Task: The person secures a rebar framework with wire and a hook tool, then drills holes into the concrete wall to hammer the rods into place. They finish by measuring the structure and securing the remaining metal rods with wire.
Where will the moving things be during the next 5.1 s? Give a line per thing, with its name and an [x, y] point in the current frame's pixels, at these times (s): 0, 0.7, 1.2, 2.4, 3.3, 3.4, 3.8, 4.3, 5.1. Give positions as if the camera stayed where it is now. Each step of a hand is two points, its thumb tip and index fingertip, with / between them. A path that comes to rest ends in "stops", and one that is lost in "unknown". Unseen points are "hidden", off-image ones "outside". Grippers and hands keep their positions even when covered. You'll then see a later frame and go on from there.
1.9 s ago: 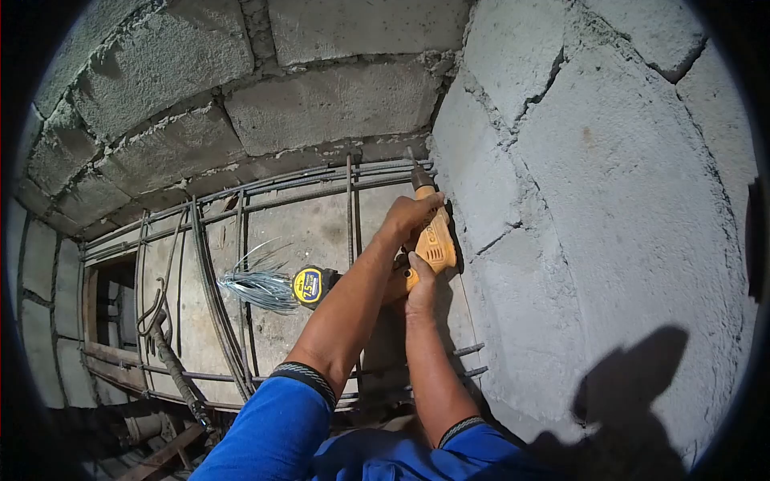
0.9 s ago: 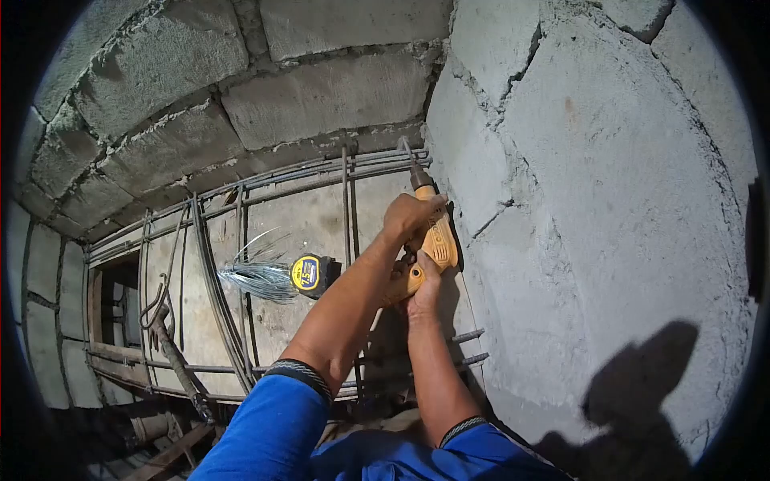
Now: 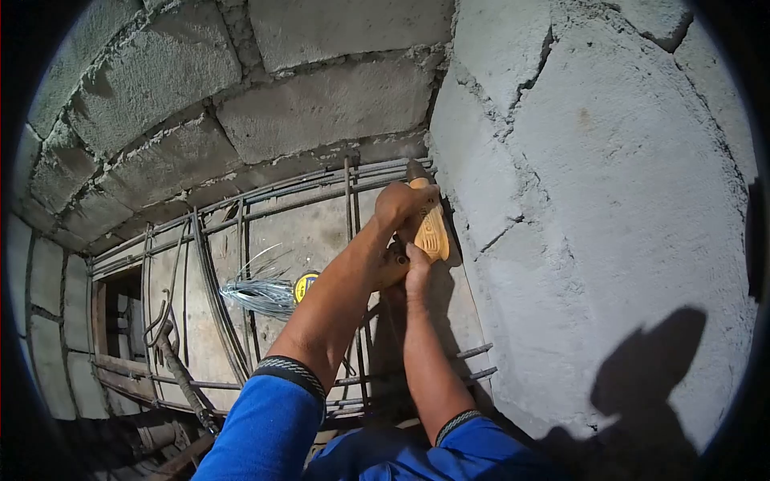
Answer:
yellow electric drill: [427, 233] [429, 233] [437, 234] [436, 235] [447, 291] [432, 309] [245, 362] [172, 363] [197, 355]
short steel rebar rod: [349, 238] [349, 238] [349, 238] [349, 238] [349, 238] [349, 238] [349, 238] [349, 238] [446, 279]
left hand: [437, 192]/[413, 209] [438, 194]/[419, 211] [436, 204]/[420, 209] [435, 201]/[424, 212] [453, 254]/[437, 259] [438, 267]/[424, 267] [215, 316]/[242, 302] [162, 327]/[171, 319] [196, 327]/[200, 325]
right hand: [408, 245]/[402, 238] [409, 243]/[397, 236] [420, 241]/[403, 234] [413, 244]/[411, 234] [415, 316]/[419, 296] [399, 342]/[402, 319] [265, 399]/[260, 386] [342, 323]/[354, 314] [448, 314]/[453, 301]

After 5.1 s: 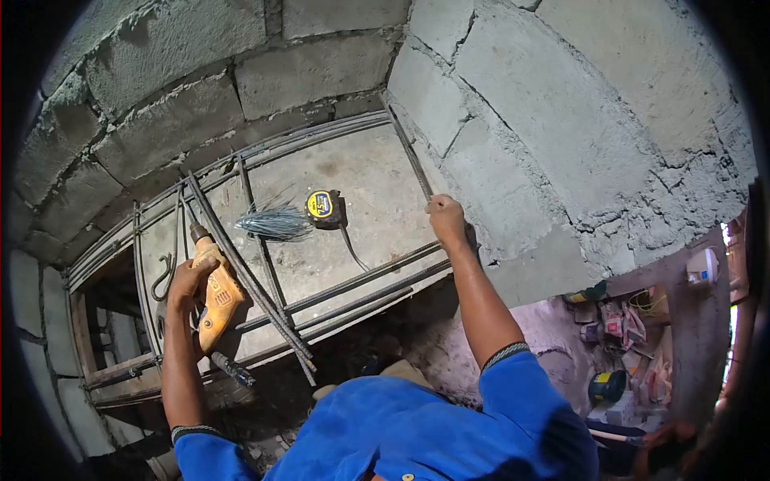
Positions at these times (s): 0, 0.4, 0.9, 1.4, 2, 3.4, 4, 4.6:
claw hammer: [224, 363] [224, 363] [224, 363] [224, 363] [224, 363] [81, 331] [369, 263] [452, 320]
left hand: [215, 261]/[214, 265] [211, 263]/[206, 270] [225, 260]/[223, 266] [218, 267]/[219, 272] [137, 327]/[133, 307] [72, 304]/[73, 306] [347, 294]/[337, 268] [461, 206]/[459, 215]
right hand: [431, 203]/[432, 196] [434, 195]/[432, 193] [430, 193]/[428, 187] [432, 187]/[436, 187] [448, 199]/[448, 192] [219, 344]/[201, 334] [346, 311]/[346, 284] [453, 347]/[459, 340]

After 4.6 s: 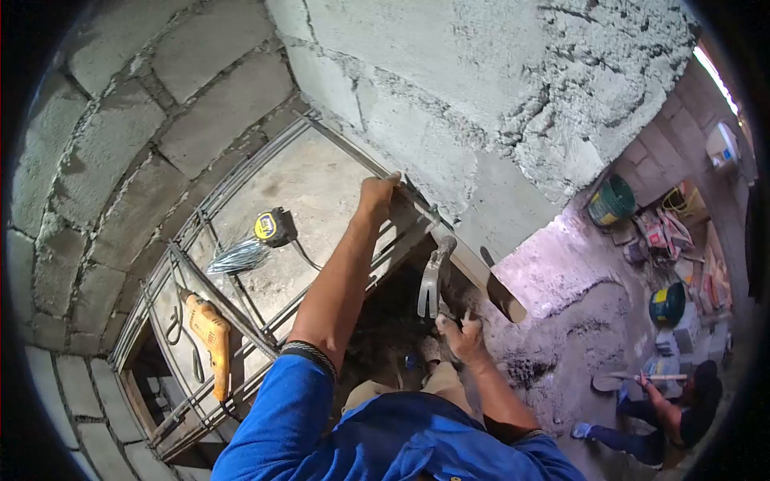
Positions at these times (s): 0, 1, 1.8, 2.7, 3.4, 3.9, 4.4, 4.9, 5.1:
claw hammer: [437, 295] [432, 277] [450, 297] [492, 316] [559, 286] [546, 288] [478, 291] [427, 299] [456, 296]
left hand: [396, 173]/[400, 182] [389, 181]/[391, 184] [387, 181]/[389, 183] [382, 177]/[386, 182] [411, 219]/[406, 223] [408, 223]/[406, 221] [348, 249]/[344, 239] [206, 457]/[222, 428] [298, 249]/[299, 220]
right hand: [437, 326]/[446, 315] [443, 283]/[409, 296] [450, 294]/[415, 304] [496, 326]/[469, 340] [574, 290]/[556, 312] [561, 290]/[545, 311] [482, 303]/[472, 311] [413, 308]/[416, 325] [459, 298]/[435, 317]

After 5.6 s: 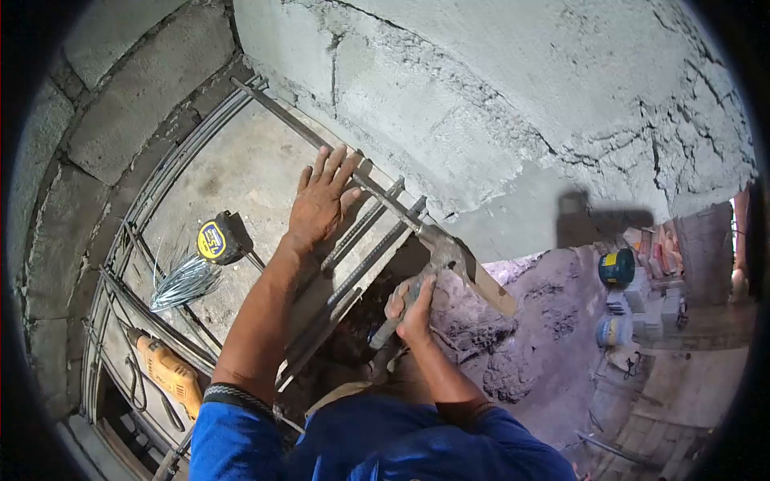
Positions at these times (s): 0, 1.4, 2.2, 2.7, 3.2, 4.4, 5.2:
claw hammer: [421, 283] [419, 286] [388, 225] [328, 200] [290, 183] stops
metal wire-tying hook tool: [165, 403] [165, 403] [165, 403] [165, 403] [165, 403] [160, 395] [133, 418]
left hand: [359, 191]/[353, 158] [358, 191]/[347, 155] [319, 218]/[300, 182] outside outside outside/[163, 466] [153, 457]/[157, 455]
right hand: [440, 283]/[407, 300] [436, 280]/[402, 298] [366, 241]/[367, 226] [225, 194]/[215, 185] [159, 306]/[156, 304] [228, 449]/[220, 437] [302, 411]/[299, 403]

